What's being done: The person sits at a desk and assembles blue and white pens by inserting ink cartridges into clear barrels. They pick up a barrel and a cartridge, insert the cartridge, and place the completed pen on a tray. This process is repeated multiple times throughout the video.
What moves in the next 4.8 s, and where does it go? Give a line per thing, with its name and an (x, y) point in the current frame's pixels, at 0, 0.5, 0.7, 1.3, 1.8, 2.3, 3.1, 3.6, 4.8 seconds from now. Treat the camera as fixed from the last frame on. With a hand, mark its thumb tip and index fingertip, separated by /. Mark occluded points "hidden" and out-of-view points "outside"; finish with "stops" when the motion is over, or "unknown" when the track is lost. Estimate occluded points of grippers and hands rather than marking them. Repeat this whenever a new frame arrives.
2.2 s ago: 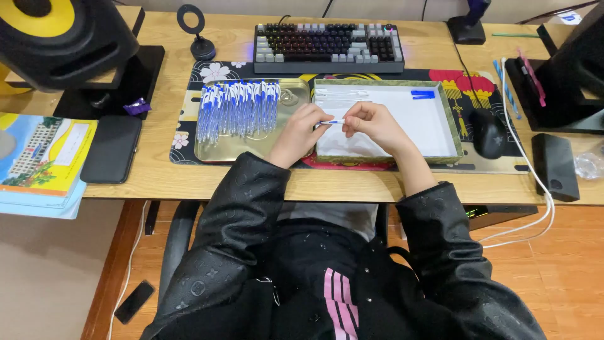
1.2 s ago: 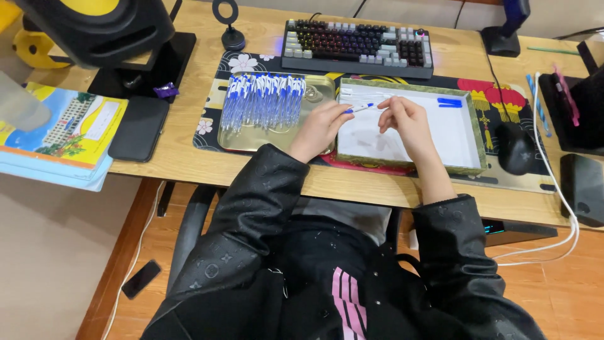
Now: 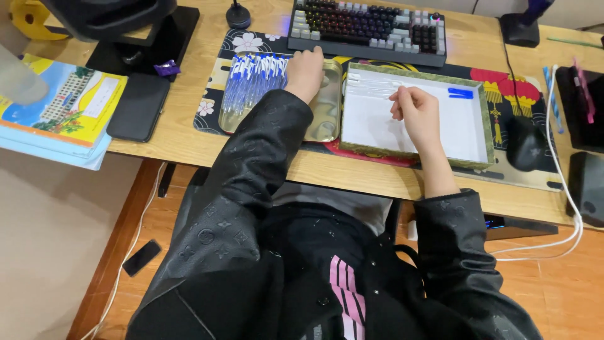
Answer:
clear pen barrel with white clip: hidden hidden hidden hidden (387, 85) (378, 77) (376, 98) (377, 97) (373, 86)
left hand: (320, 73)/(315, 54) (373, 97)/(373, 99) (369, 93)/(368, 96) (371, 97)/(367, 96) (379, 91)/(379, 88) (369, 89)/(369, 77) (364, 107)/(379, 97) (362, 106)/(377, 94) (359, 98)/(368, 87)
right hand: (402, 88)/(391, 104) (409, 87)/(399, 96) (389, 106)/(383, 116) (348, 145)/(343, 142) (383, 150)/(378, 146) (384, 123)/(382, 115) (405, 93)/(407, 89) (404, 96)/(406, 91) (460, 160)/(456, 160)

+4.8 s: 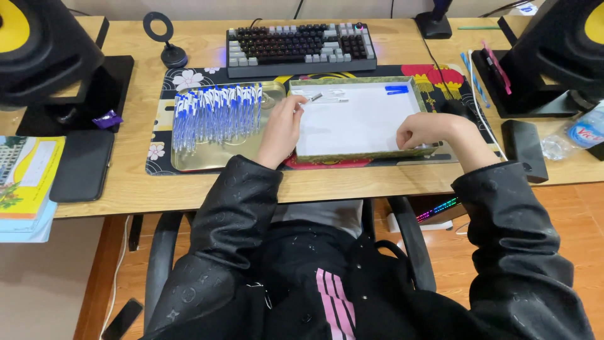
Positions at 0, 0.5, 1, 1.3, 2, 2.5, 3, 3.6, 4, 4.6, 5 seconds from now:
clear pen barrel with white clip: (310, 100) (297, 102) (303, 107) (307, 106) (305, 109) (301, 113) stops
thin blue ink cartridge: hidden (392, 85) (362, 75) (354, 81) hidden hidden hidden hidden hidden hidden hidden
black computer mouse: (457, 113) (457, 113) (457, 113) (457, 113) (448, 119) (438, 120) (442, 123) (443, 124) (445, 124) stops
left hand: (299, 113)/(306, 102) (304, 108)/(300, 101) (305, 112)/(303, 108) (305, 112)/(305, 108) (306, 114)/(305, 110) (307, 115)/(306, 113) stops
right hand: (405, 150)/(402, 151) (394, 81)/(382, 78) (360, 76)/(363, 66) (356, 78)/(361, 76) (451, 118)/(464, 103) (440, 127)/(447, 106) (444, 129)/(452, 112) (445, 130)/(453, 115) (447, 130)/(455, 114) (448, 130)/(457, 114) (447, 125)/(466, 108)

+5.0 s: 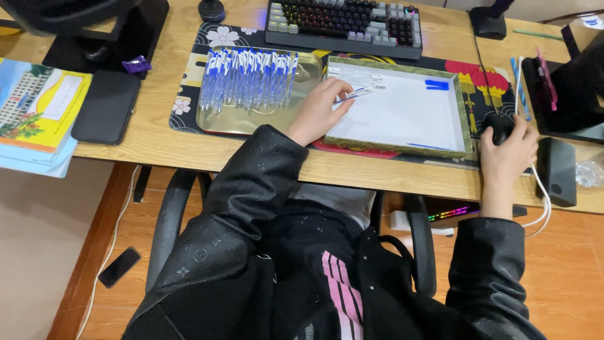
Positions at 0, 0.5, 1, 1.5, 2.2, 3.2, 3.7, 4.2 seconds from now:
clear pen barrel with white clip: (347, 96) (349, 99) (346, 73) (326, 68) (345, 91) (355, 91) (338, 74) (342, 85)
blue pen plunger: hidden (435, 89) (430, 85) (424, 81) (410, 71) (385, 81) hidden hidden
left hand: (351, 100)/(351, 97) (352, 105)/(352, 96) (342, 79)/(352, 71) (319, 62)/(325, 52) (354, 93)/(358, 83) (353, 96)/(358, 86) (347, 84)/(321, 37) (348, 83)/(335, 52)
right hand: (490, 132)/(515, 118) (434, 104)/(435, 96) (431, 89)/(436, 83) (434, 89)/(437, 87) (422, 67)/(418, 61) (388, 83)/(386, 73) outside/(520, 321) unknown

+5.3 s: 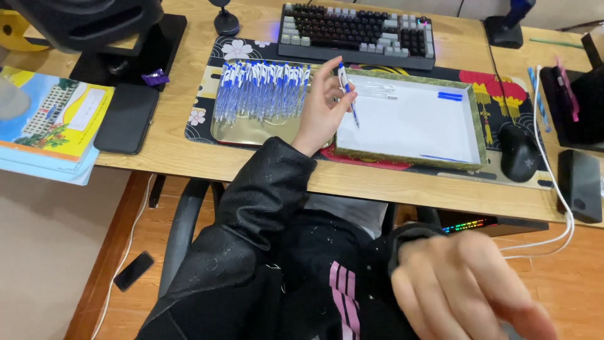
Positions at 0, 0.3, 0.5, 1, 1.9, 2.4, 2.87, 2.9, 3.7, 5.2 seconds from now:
clear pen barrel with white clip: (349, 95) (348, 95) (348, 95) (344, 99) (337, 94) (338, 97) (337, 86) (338, 85) stops
black computer mouse: (518, 153) (518, 153) (518, 153) (512, 147) (506, 142) (498, 135) stops
left hand: (354, 93)/(339, 58) (355, 94)/(341, 59) (354, 93)/(341, 59) (357, 98)/(344, 65) (347, 91)/(345, 74) (348, 93)/(350, 83) (346, 90)/(349, 74) (345, 90)/(349, 75) (342, 91)/(350, 82) (344, 95)/(352, 88)
right hand: (569, 309)/(541, 284) (540, 338)/(532, 329) (558, 338)/(549, 336) (556, 148)/(505, 152) (500, 147)/(520, 130) (494, 140)/(511, 122) (492, 138)/(505, 122) stops

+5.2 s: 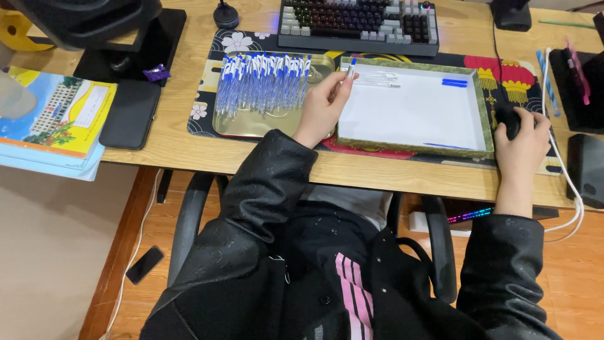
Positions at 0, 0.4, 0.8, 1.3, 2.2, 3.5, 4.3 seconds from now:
clear pen barrel with white clip: (348, 76) (350, 76) (344, 74) (271, 57) (311, 79) stops
left hand: (350, 84)/(358, 77) (351, 84)/(359, 77) (346, 80)/(346, 78) (283, 55)/(271, 61) (303, 218)/(311, 214) (221, 200)/(220, 205) (348, 109)/(353, 101)
right hand: (504, 125)/(516, 109) (504, 125)/(517, 110) (505, 125)/(518, 109) (505, 124)/(519, 110) (494, 145)/(489, 162) (426, 217)/(426, 205) (379, 108)/(382, 99)

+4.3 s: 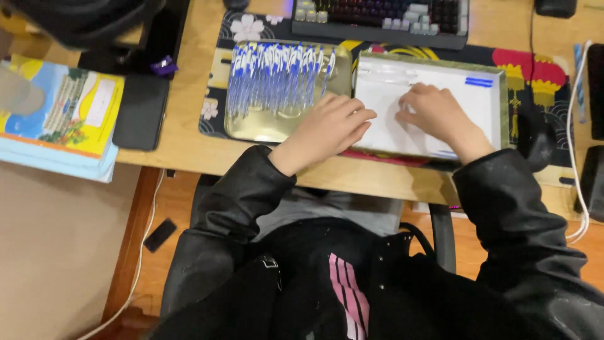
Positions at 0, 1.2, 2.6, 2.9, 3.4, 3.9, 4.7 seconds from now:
clear pen barrel with white clip: (327, 76) (327, 76) (327, 76) (328, 64) (352, 54) (326, 41) (397, 106)
clear pen barrel with white clip: hidden (404, 90) (414, 55) (380, 77) (377, 74) (398, 76) (398, 76)
left hand: (368, 128)/(373, 120) (386, 103)/(386, 97) (339, 83)/(335, 75) (330, 87)/(326, 78) (332, 76)/(332, 55) (310, 66)/(315, 57) (368, 115)/(377, 106)
right hand: (399, 118)/(404, 107) (417, 144)/(419, 145) (409, 68)/(414, 67) (392, 82)/(397, 80) (383, 71)/(381, 74) (464, 148)/(462, 147) (390, 143)/(386, 142)

